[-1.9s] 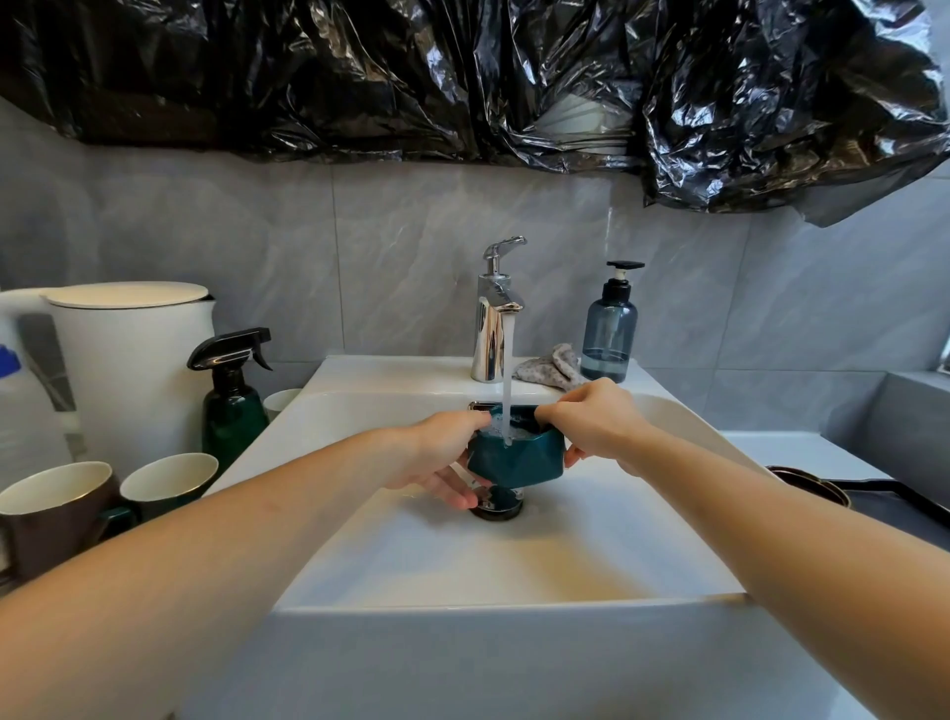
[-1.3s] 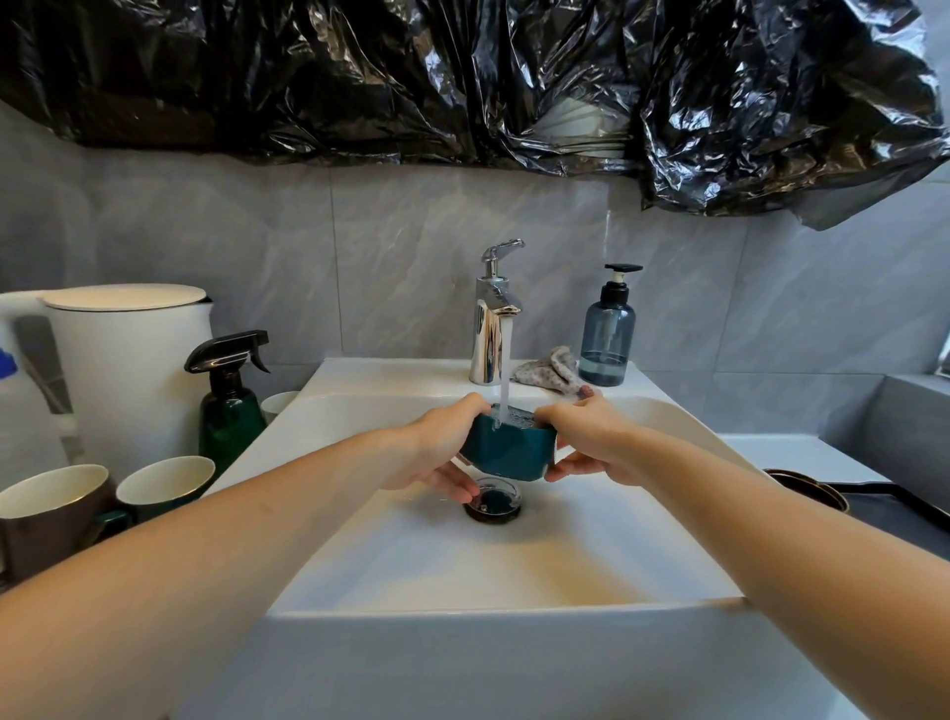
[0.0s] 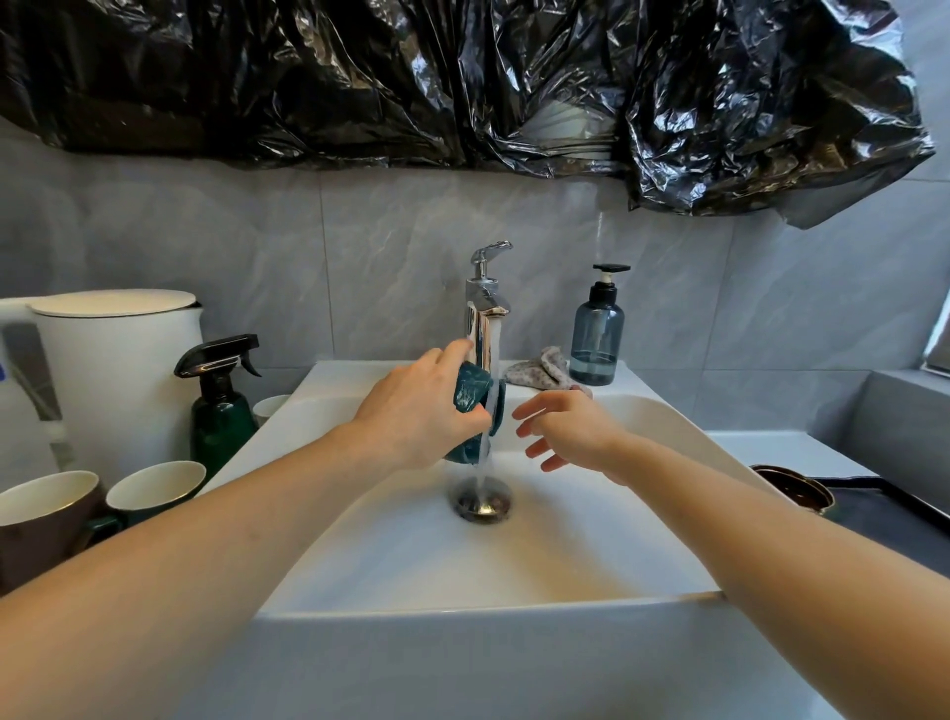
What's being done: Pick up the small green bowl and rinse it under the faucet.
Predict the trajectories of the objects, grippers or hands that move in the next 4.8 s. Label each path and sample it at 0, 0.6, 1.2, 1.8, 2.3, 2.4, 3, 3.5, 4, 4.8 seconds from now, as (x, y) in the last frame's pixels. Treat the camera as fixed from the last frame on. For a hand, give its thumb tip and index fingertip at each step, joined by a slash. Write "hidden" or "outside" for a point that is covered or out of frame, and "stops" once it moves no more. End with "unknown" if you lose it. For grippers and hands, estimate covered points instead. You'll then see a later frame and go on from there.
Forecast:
small green faceted bowl: (475, 411) (488, 426) (495, 428) (496, 441) (479, 434) (478, 430) (471, 414) (472, 417) (481, 436) (457, 422)
left hand: (485, 402)/(473, 343) (473, 397)/(453, 374) (471, 418)/(477, 400) (461, 413)/(468, 438) (460, 406)/(481, 413) (454, 401)/(475, 409) (443, 413)/(453, 380) (445, 429)/(453, 392) (451, 433)/(471, 422) (423, 424)/(444, 379)
right hand: (539, 427)/(514, 417) (512, 433)/(506, 406) (526, 405)/(514, 398) (527, 408)/(516, 433) (510, 421)/(485, 420) (507, 412)/(481, 402) (494, 404)/(489, 365) (503, 424)/(487, 381) (513, 414)/(491, 383) (521, 422)/(505, 377)

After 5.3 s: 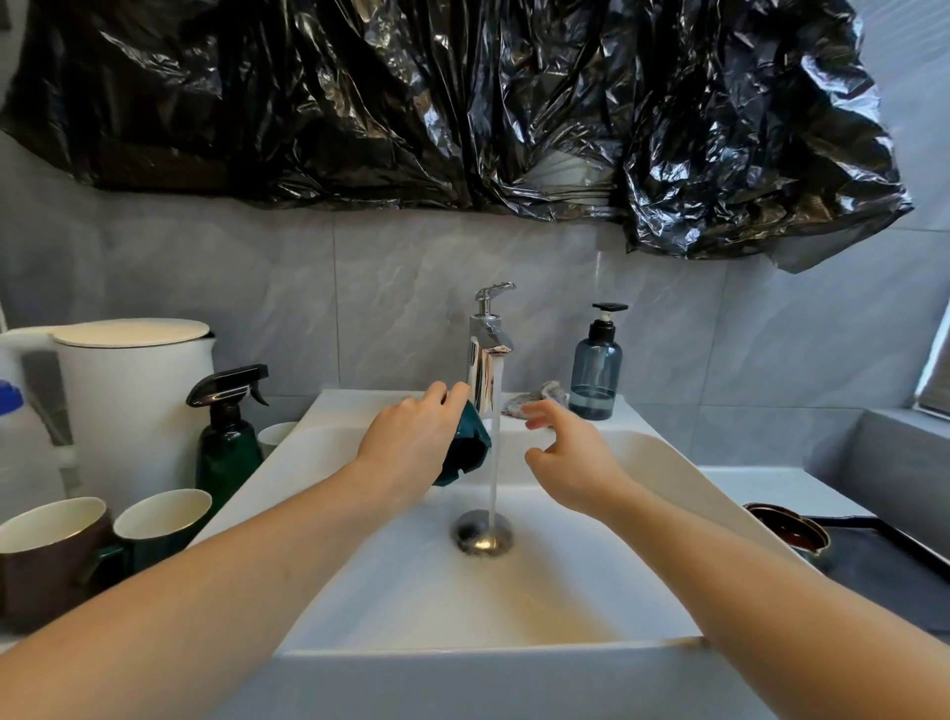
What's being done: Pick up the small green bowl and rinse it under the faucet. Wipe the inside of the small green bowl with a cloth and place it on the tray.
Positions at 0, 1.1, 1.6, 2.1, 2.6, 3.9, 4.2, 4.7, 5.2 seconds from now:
small green faceted bowl: (462, 442) (456, 444) (453, 447) (468, 447) (489, 472) (472, 432) (468, 429) (464, 436) (473, 406)
grey cloth: (537, 399) (537, 399) (523, 410) (553, 442) (523, 438) (478, 424) (465, 457) (461, 423) (494, 397)
left hand: (445, 461)/(458, 391) (424, 424)/(416, 409) (426, 417)/(418, 413) (447, 415)/(435, 412) (464, 425)/(459, 438) (460, 391)/(456, 389) (450, 389)/(450, 388) (442, 391)/(449, 395) (450, 357)/(459, 367)
right hand: (530, 449)/(523, 404) (577, 362)/(557, 337) (530, 413)/(532, 410) (563, 438)/(549, 440) (516, 421)/(505, 438) (482, 433)/(469, 426) (472, 453)/(458, 460) (460, 434)/(436, 430) (522, 405)/(504, 392)

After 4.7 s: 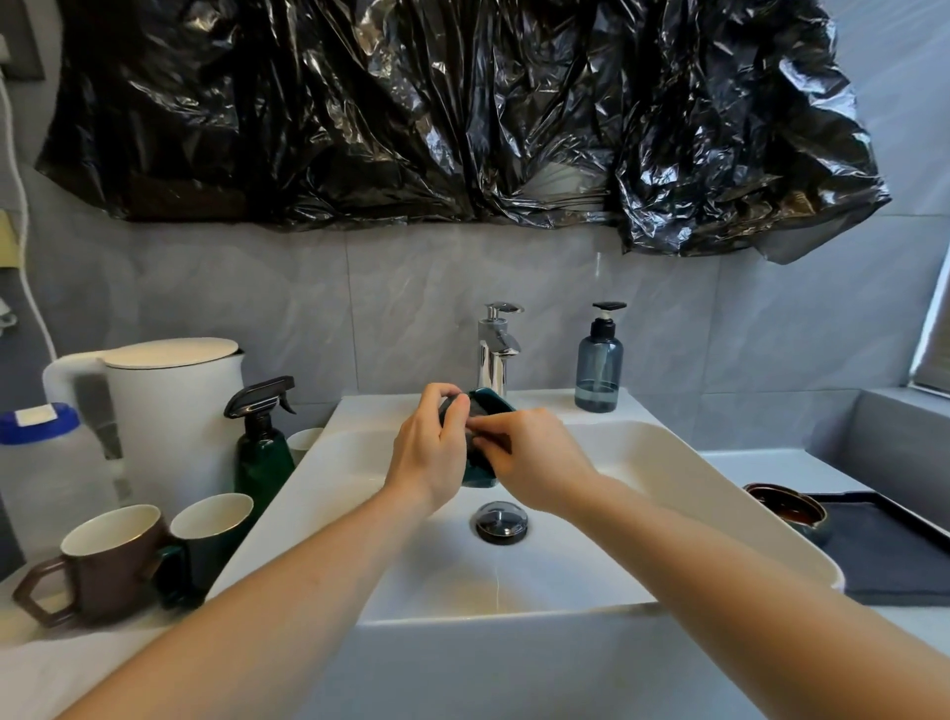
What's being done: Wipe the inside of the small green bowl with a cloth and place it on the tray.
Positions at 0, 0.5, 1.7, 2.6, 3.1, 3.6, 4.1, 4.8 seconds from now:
small green faceted bowl: (479, 434) (486, 405) (483, 403) (503, 418) (492, 444) (514, 451) (499, 438) (480, 436)
grey cloth: (477, 422) (506, 397) (481, 406) (546, 387) (513, 416) (526, 394) (542, 397) (507, 398)
left hand: (457, 393)/(464, 396) (464, 361)/(472, 370) (450, 403)/(487, 401) (477, 408)/(500, 420) (469, 397)/(487, 411) (500, 400)/(501, 408) (475, 447)/(481, 432) (444, 432)/(442, 421)
right hand: (476, 432)/(454, 429) (531, 402)/(515, 391) (483, 430)/(481, 416) (549, 384)/(538, 385) (516, 414)/(505, 408) (543, 392)/(525, 403) (539, 391)/(529, 397) (519, 407)/(502, 401)

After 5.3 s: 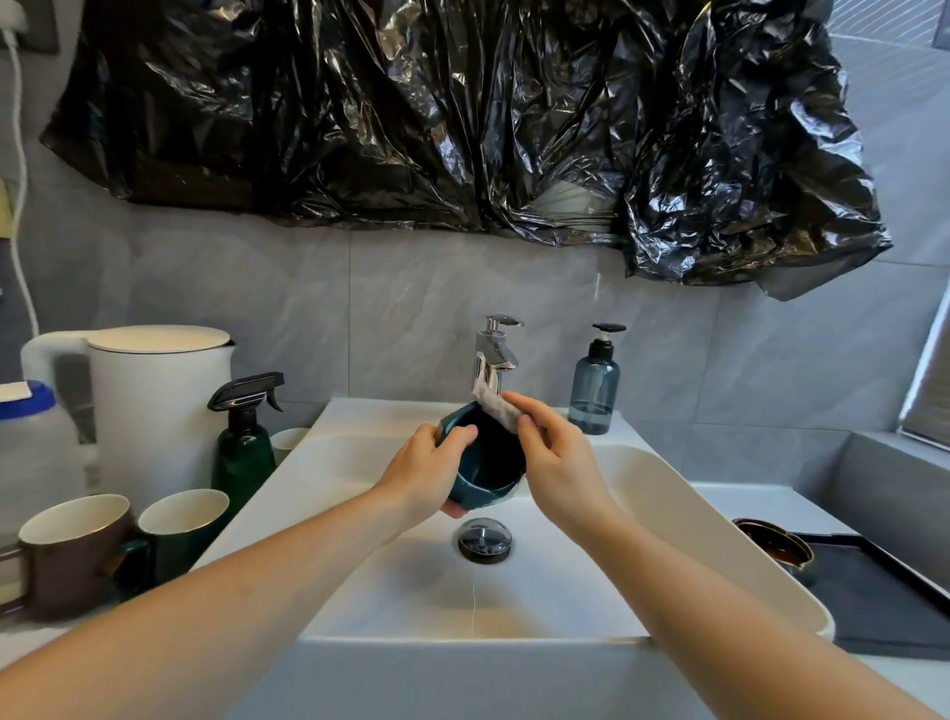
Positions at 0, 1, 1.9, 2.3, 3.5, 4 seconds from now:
small green faceted bowl: (482, 454) (457, 421) (474, 430) (474, 441) (460, 439) (463, 431)
grey cloth: (496, 401) (490, 399) (480, 428) (473, 438) (466, 454) (517, 413)
left hand: (470, 427)/(460, 445) (427, 382)/(453, 404) (459, 397)/(447, 423) (460, 403)/(456, 430) (450, 393)/(439, 425) (431, 405)/(456, 423)
right hand: (521, 417)/(500, 398) (505, 420)/(492, 402) (497, 436)/(481, 435) (477, 453)/(447, 455) (468, 469)/(455, 453) (513, 420)/(505, 396)

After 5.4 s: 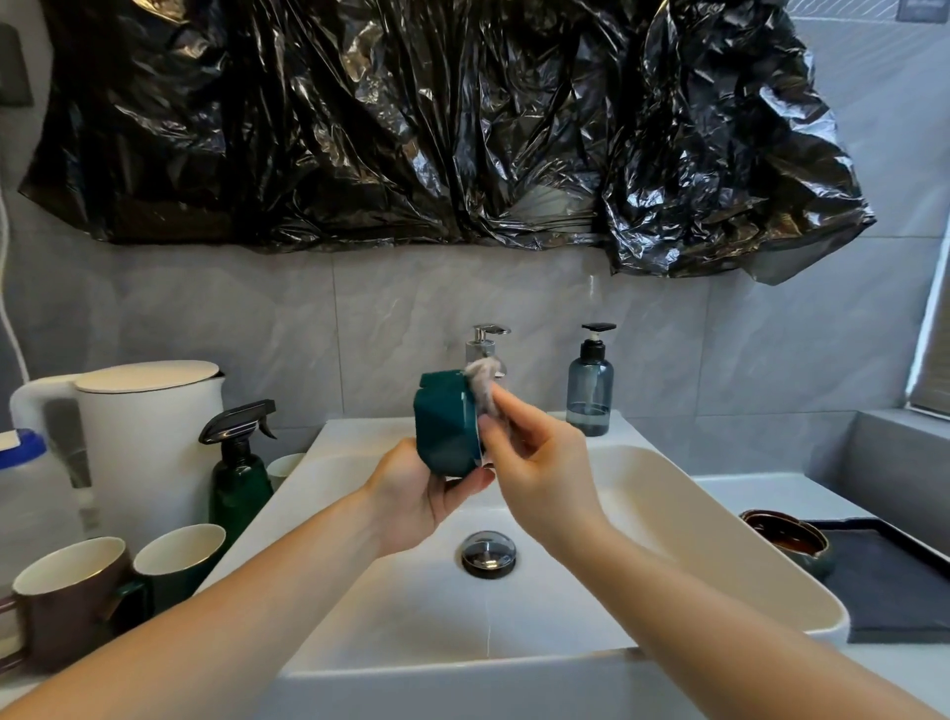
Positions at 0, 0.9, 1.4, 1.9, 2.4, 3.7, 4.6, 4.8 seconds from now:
small green faceted bowl: (448, 423) (439, 418) (467, 462) (490, 471) (480, 479) (453, 469) (453, 446) (455, 452)
grey cloth: (485, 389) (485, 441) (468, 397) (515, 414) (491, 436) (497, 455) (465, 408) (457, 409)
left hand: (462, 432)/(491, 424) (437, 433)/(469, 435) (456, 482)/(469, 469) (457, 457)/(453, 438) (442, 479)/(439, 442) (414, 479)/(424, 448) (460, 460)/(479, 461) (481, 454)/(495, 445)
right hand: (490, 419)/(479, 381) (486, 432)/(461, 435) (493, 417)/(469, 390) (505, 423)/(503, 412) (509, 458)/(477, 430) (501, 442)/(489, 466) (477, 435)/(461, 397) (474, 436)/(453, 397)

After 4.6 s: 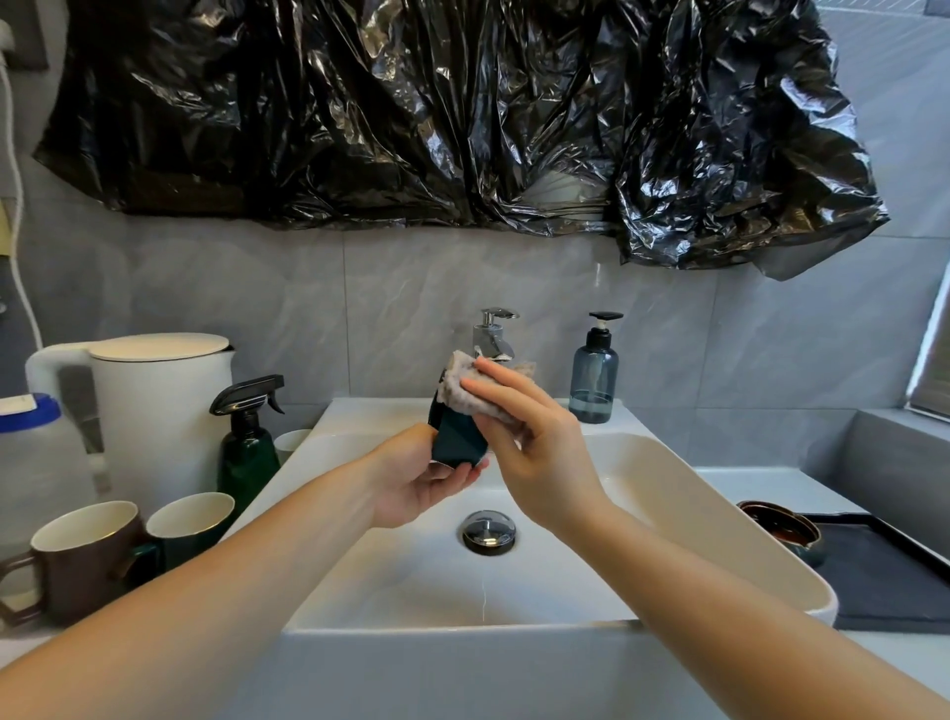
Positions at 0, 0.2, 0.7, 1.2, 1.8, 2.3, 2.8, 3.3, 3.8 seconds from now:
small green faceted bowl: (459, 426) (461, 431) (436, 410) (440, 419) (450, 446) (459, 450) (508, 458) (755, 494) (891, 531)
grey cloth: (473, 389) (466, 389) (467, 380) (493, 461) (560, 408) (515, 420) (541, 416) stops
left hand: (465, 440)/(484, 442) (487, 435)/(500, 426) (464, 422)/(482, 426) (440, 414)/(450, 408) (405, 451)/(412, 430) (418, 438)/(419, 425) (467, 457)/(478, 449) (717, 471)/(722, 481) (795, 490)/(801, 483)
right hand: (485, 415)/(470, 378) (481, 416)/(462, 377) (485, 410)/(465, 366) (484, 429)/(479, 465) (567, 415)/(552, 427) (523, 423)/(513, 412) (558, 421)/(547, 439) (801, 489)/(772, 498) (935, 517)/(926, 537)

